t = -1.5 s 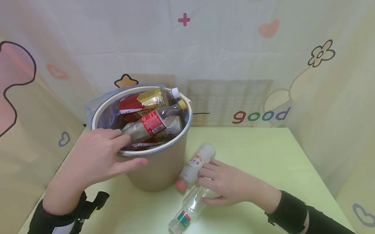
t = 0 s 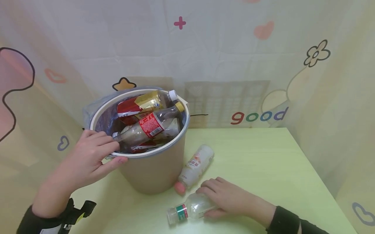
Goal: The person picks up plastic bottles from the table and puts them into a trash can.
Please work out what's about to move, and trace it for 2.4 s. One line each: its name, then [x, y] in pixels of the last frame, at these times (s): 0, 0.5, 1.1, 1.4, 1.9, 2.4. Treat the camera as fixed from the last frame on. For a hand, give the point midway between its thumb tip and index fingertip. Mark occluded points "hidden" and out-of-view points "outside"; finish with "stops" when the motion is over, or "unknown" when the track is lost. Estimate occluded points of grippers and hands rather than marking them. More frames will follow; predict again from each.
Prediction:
clear bottle with green label: [200, 205] [204, 203] [207, 201] [213, 175] [197, 112] [170, 110]
right hand: [202, 197] [205, 195] [210, 194] [219, 169] [208, 111] [181, 108]

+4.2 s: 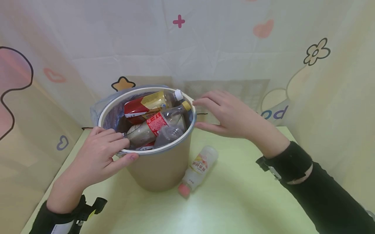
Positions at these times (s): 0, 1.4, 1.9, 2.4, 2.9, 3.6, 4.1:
white bottle with pink cap: [199, 170] [198, 170] [198, 172] [201, 174] [205, 175] [211, 177] [220, 181]
right hand: [197, 117] [200, 165] [197, 169] [198, 172] [201, 173] [209, 176] [218, 179]

